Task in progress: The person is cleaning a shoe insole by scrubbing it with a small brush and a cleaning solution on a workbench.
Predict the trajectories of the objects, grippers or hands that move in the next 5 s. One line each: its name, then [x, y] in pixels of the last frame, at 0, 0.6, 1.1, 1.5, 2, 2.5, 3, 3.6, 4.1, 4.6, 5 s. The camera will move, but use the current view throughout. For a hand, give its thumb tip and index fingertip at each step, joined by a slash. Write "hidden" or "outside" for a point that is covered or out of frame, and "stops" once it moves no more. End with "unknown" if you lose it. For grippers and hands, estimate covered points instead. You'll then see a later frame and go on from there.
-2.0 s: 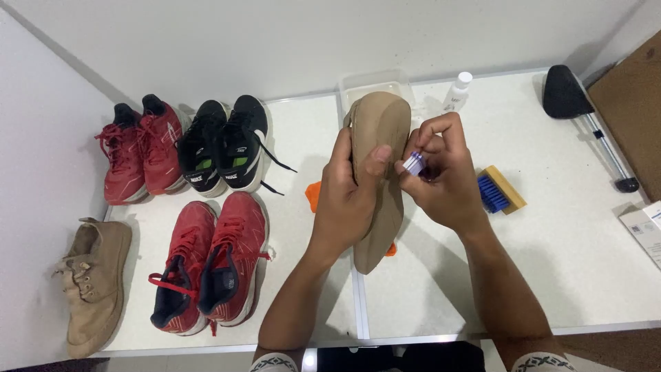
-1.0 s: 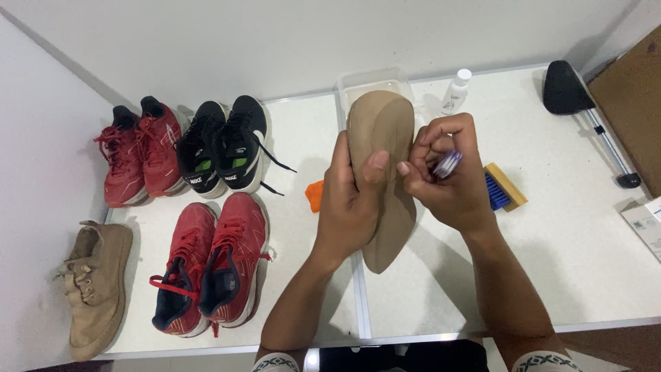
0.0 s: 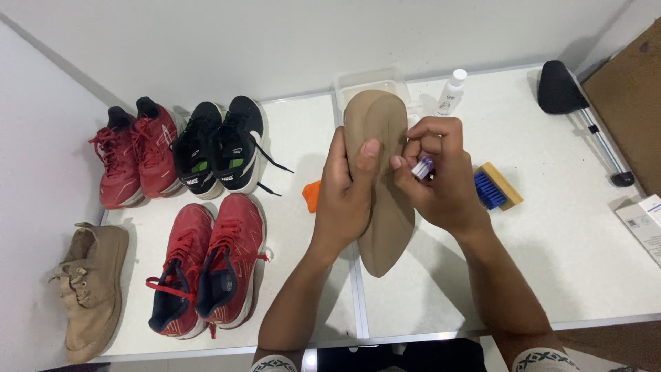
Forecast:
tan shoe: [379, 179] [372, 228] [380, 228] [382, 226] [383, 226] [383, 225] [382, 226] stops
purple toothbrush: [424, 169] [392, 179] [418, 185] [417, 188] [417, 190] [404, 199] [405, 199] [422, 187] [417, 192] [408, 198] [409, 198]
left hand: [365, 147]/[372, 137] [357, 170]/[376, 176] [360, 172]/[376, 182] [365, 173]/[376, 178] [365, 175]/[380, 182] [366, 174]/[382, 185] [367, 174]/[380, 185] [365, 175]/[378, 185] [374, 180]/[380, 178] [371, 182]/[378, 182] [368, 183]/[374, 182]
right hand: [394, 155]/[413, 133] [399, 179]/[396, 174] [405, 181]/[406, 183] [397, 182]/[414, 183] [391, 193]/[407, 190] [375, 206]/[396, 201] [379, 200]/[396, 196] [397, 188]/[419, 175] [386, 201]/[410, 184] [379, 212]/[402, 198] [379, 210]/[401, 198]

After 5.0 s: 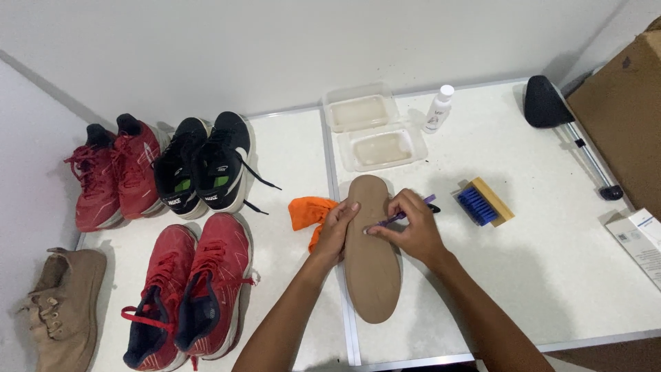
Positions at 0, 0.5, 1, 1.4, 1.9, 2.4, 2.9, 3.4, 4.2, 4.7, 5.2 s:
tan shoe: [372, 250] [371, 249] [370, 246] [368, 245] [371, 243] [371, 243] [372, 244] [373, 245] [374, 245] [358, 250] [351, 254]
purple toothbrush: [399, 216] [397, 217] [397, 216] [409, 207] [407, 205] [410, 201] [409, 202] [408, 204] [406, 201] [399, 198] [386, 247]
right hand: [368, 229]/[390, 216] [365, 233]/[388, 218] [368, 230]/[390, 215] [378, 217]/[402, 207] [380, 209]/[401, 206] [390, 201]/[403, 198] [386, 202]/[400, 200] [385, 203]/[399, 201] [391, 196]/[400, 196] [402, 195]/[393, 182] [371, 244]/[375, 187]

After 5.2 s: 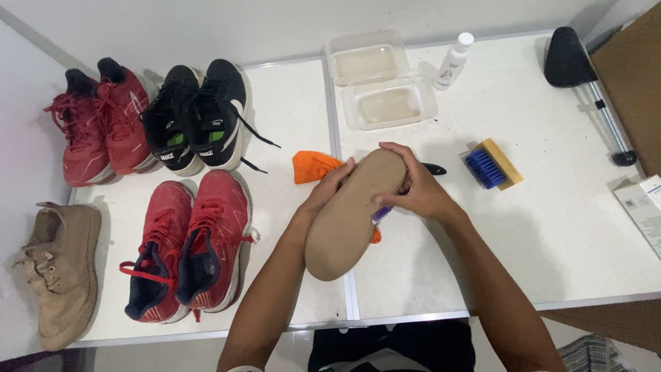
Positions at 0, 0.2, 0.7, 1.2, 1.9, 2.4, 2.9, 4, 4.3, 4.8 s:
tan shoe: [352, 214] [358, 214] [362, 178] [347, 154] [331, 155] [334, 155] stops
purple toothbrush: [388, 208] [412, 204] [441, 179] [429, 180] [430, 173] [433, 175] [424, 172] stops
left hand: [355, 155]/[373, 166] [347, 147]/[382, 156] [371, 180]/[387, 163] [372, 168]/[363, 159] [362, 157]/[359, 153] [366, 158]/[359, 151] [374, 157]/[368, 155] [371, 154]/[368, 151] [372, 157]/[365, 154] [373, 159]/[365, 152]
right hand: [373, 205]/[379, 145] [389, 173]/[386, 150] [434, 139]/[425, 136] [438, 132]/[412, 134] [484, 147]/[417, 120] [489, 162]/[421, 116] [397, 155]/[404, 137] [396, 157]/[412, 139] [399, 157]/[414, 142] [396, 159]/[417, 135]

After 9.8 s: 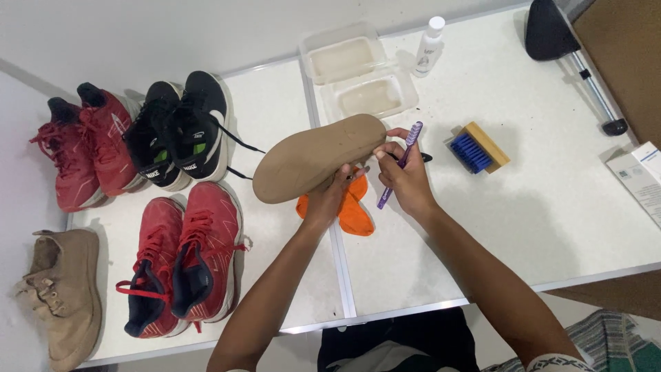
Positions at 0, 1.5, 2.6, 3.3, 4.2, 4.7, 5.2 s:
right hand: [378, 156]/[389, 133] [379, 155]/[388, 131] [379, 155]/[387, 134] [378, 155]/[372, 142] stops

